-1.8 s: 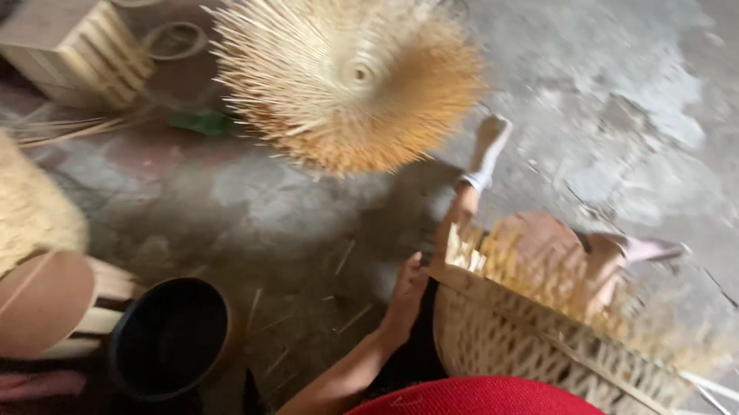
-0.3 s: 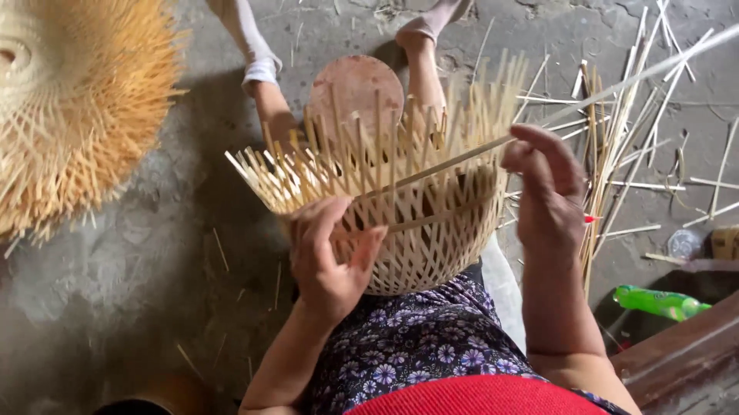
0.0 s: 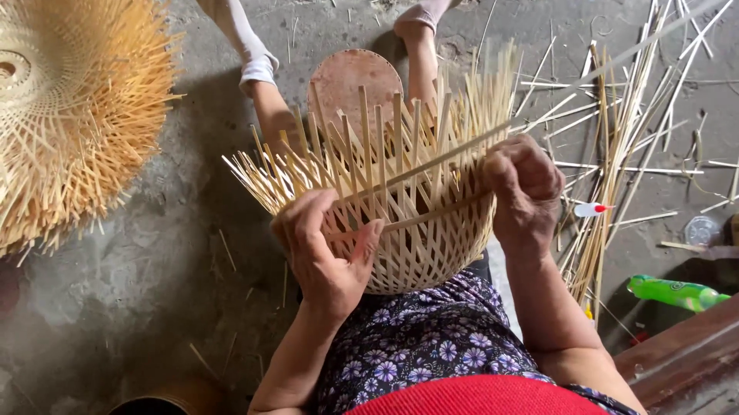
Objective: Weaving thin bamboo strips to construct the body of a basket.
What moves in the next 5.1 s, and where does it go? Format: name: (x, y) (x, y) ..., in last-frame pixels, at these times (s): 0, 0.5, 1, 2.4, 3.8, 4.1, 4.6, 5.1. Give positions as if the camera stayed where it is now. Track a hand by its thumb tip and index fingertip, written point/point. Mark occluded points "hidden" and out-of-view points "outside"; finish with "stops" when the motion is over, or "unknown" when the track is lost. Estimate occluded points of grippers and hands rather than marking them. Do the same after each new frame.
long thin bamboo strip: (537, 113) (540, 142) (579, 143) (558, 173) (554, 115) (546, 118) (561, 117) (572, 117)
left hand: (383, 221)/(331, 196) (376, 221)/(332, 196) (382, 198)/(385, 184) (388, 206)/(385, 190) (382, 200)/(374, 181) (381, 198)/(374, 180) stops
right hand: (491, 164)/(485, 174) (473, 161)/(469, 166) (419, 174)/(422, 146) (469, 199)/(463, 200) (431, 154)/(436, 153) (426, 151)/(435, 141) (428, 166)/(425, 159) (415, 168)/(418, 157)

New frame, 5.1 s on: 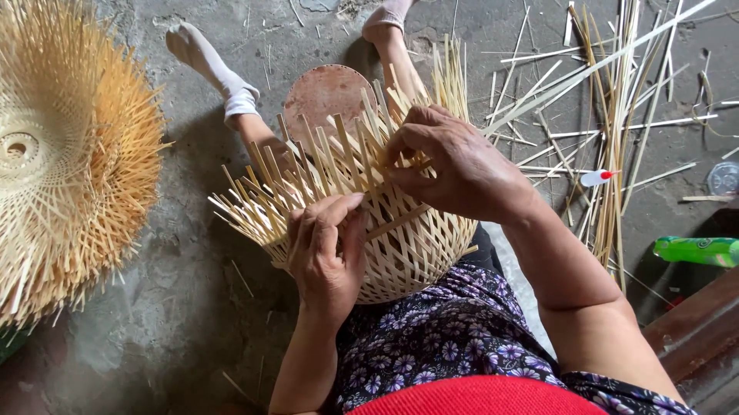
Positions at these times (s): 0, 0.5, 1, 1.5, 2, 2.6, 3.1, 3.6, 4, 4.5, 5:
partly woven bamboo basket: (369, 207) (372, 208) (367, 210) (369, 212) (373, 209) (368, 213) (365, 213) (363, 217) (362, 220) (354, 225) (351, 223)
long thin bamboo strip: (537, 101) (526, 108) (515, 106) (523, 107) (546, 104) (528, 125) (506, 126) (515, 128) (511, 135) (480, 147) (485, 142)
left hand: (363, 209)/(354, 197) (364, 209)/(355, 197) (368, 209)/(357, 200) (371, 212)/(357, 203) (371, 213)/(356, 204) (384, 213)/(324, 193) (377, 223)/(339, 200) (378, 224)/(331, 208) (386, 231)/(315, 226) (383, 229)/(333, 212) (374, 235)/(309, 229)
right hand: (389, 178)/(392, 166) (391, 168)/(389, 162) (390, 186)/(393, 176) (382, 182)/(398, 172) (370, 184)/(371, 168) (362, 182)/(368, 156) (361, 187)/(362, 164) (363, 196)/(370, 183) (353, 186)/(359, 173) (340, 201)/(338, 184) (335, 198)/(343, 182)

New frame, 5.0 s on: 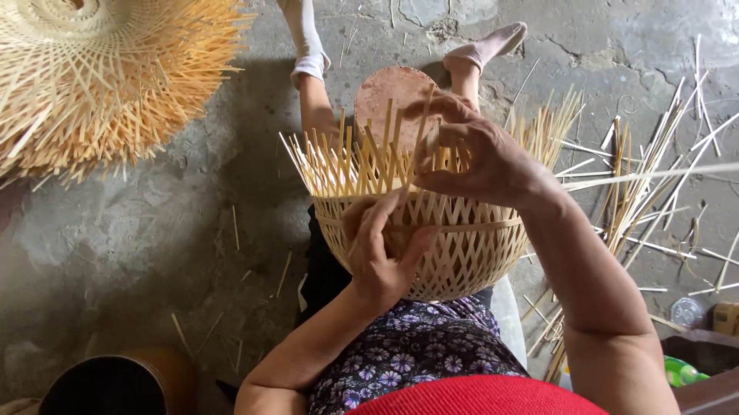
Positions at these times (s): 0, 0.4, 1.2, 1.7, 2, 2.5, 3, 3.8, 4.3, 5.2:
partly woven bamboo basket: (421, 210) (422, 212) (421, 198) (415, 216) (416, 202) (439, 202) (436, 210) (433, 210) (442, 207) (447, 204)
long thin bamboo strip: (589, 182) (582, 188) (628, 167) (587, 192) (585, 186) (609, 179) (609, 222) (601, 237) (541, 253) (608, 185)
left hand: (436, 229)/(393, 198) (435, 232)/(382, 193) (319, 200)/(322, 183) (311, 199)/(317, 193) (311, 195)/(320, 194) (400, 214)/(397, 204) (431, 215)/(427, 201) (432, 214)/(426, 200) (439, 209)/(425, 203) (419, 201)/(419, 196)
right hand: (413, 182)/(423, 172) (406, 186)/(416, 174) (532, 205)/(515, 192) (561, 195)/(532, 189) (563, 187)/(539, 164) (494, 191)/(501, 178) (453, 197)/(469, 172) (432, 198)/(452, 175) (533, 239)/(526, 223) (483, 174)/(495, 171)

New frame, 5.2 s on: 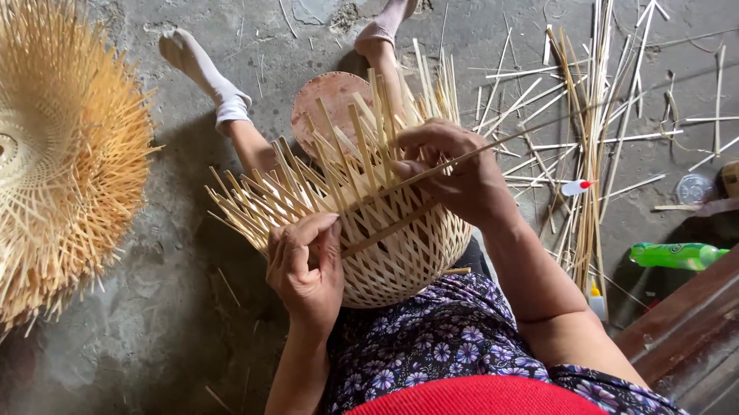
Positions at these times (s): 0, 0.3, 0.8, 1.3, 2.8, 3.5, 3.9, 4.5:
long thin bamboo strip: (508, 137) (516, 120) (492, 119) (488, 115) (515, 116) (514, 120) (517, 120) (513, 137)
left hand: (336, 221)/(328, 220) (337, 220)/(328, 220) (338, 218)/(327, 221) (338, 220)/(328, 216) (343, 218)/(337, 218) (346, 220)/(340, 217) (347, 220)/(342, 215) (364, 219)/(348, 215)
right hand: (391, 168)/(402, 161) (380, 163)/(384, 140) (440, 173)/(443, 161) (432, 151)/(446, 138) (372, 191)/(373, 169) (376, 185)/(383, 177) (366, 201)/(370, 179) (357, 208)/(348, 182)

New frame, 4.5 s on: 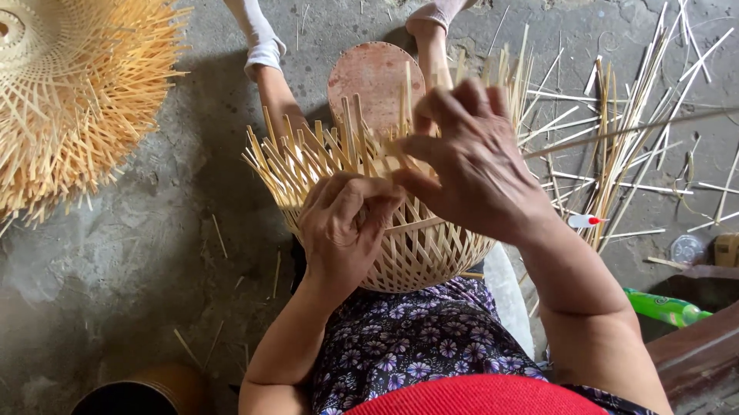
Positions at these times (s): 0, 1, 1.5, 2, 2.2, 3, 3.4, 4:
partly woven bamboo basket: (395, 198) (381, 197) (387, 189) (388, 206) (391, 213) (397, 197) (391, 198) (390, 201)
long thin bamboo strip: (566, 144) (551, 150) (559, 116) (550, 196) (547, 220) (579, 147) (561, 176) (571, 194)
left hand: (404, 193)/(388, 186) (388, 219)/(356, 187) (250, 204)/(234, 187) (263, 219)/(286, 201) (276, 217)/(295, 203) (378, 207)/(370, 195) (387, 201)/(382, 192) (391, 209)/(386, 199)
right hand: (397, 181)/(394, 152) (376, 186)/(382, 162) (545, 129)/(544, 104) (519, 162)/(497, 154) (540, 154)/(530, 138) (457, 174)/(453, 165) (430, 180)/(453, 173) (391, 194)/(399, 155)

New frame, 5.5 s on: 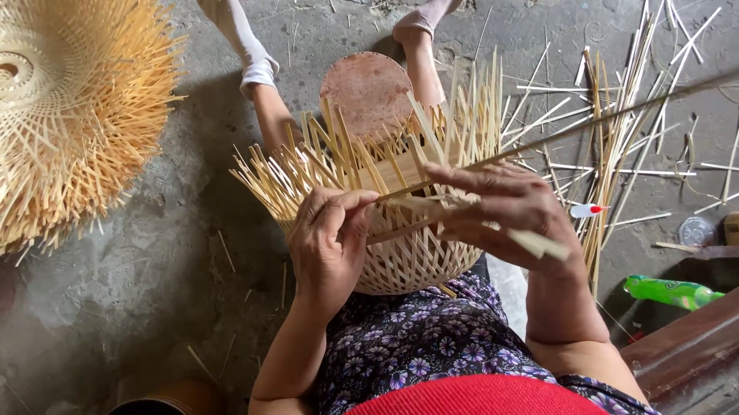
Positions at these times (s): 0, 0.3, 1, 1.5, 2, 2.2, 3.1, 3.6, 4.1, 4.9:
partly woven bamboo basket: (381, 201) (383, 201) (385, 199) (391, 196) (397, 195) (394, 194) (389, 192) (384, 193) (394, 190) (388, 196)
long thin bamboo strip: (543, 141) (517, 137) (549, 128) (568, 125) (587, 139) (566, 130) (569, 123) (539, 116) (588, 148) (565, 117)
left hand: (371, 205)/(366, 199) (377, 211)/(364, 200) (378, 212)/(360, 195) (384, 209)/(364, 192) (382, 208)/(363, 193) (379, 211)/(367, 192) (392, 206)/(385, 185) (383, 209)/(379, 192) (405, 242)/(405, 229) (409, 202)/(399, 185)
right hand: (443, 243)/(437, 218) (451, 159)/(467, 142) (500, 168)/(519, 170) (447, 158)/(457, 136) (466, 150)/(457, 137) (515, 160)/(499, 156) (461, 157)/(467, 142) (418, 169)/(420, 154) (401, 176)/(419, 147) (420, 171)/(425, 146)

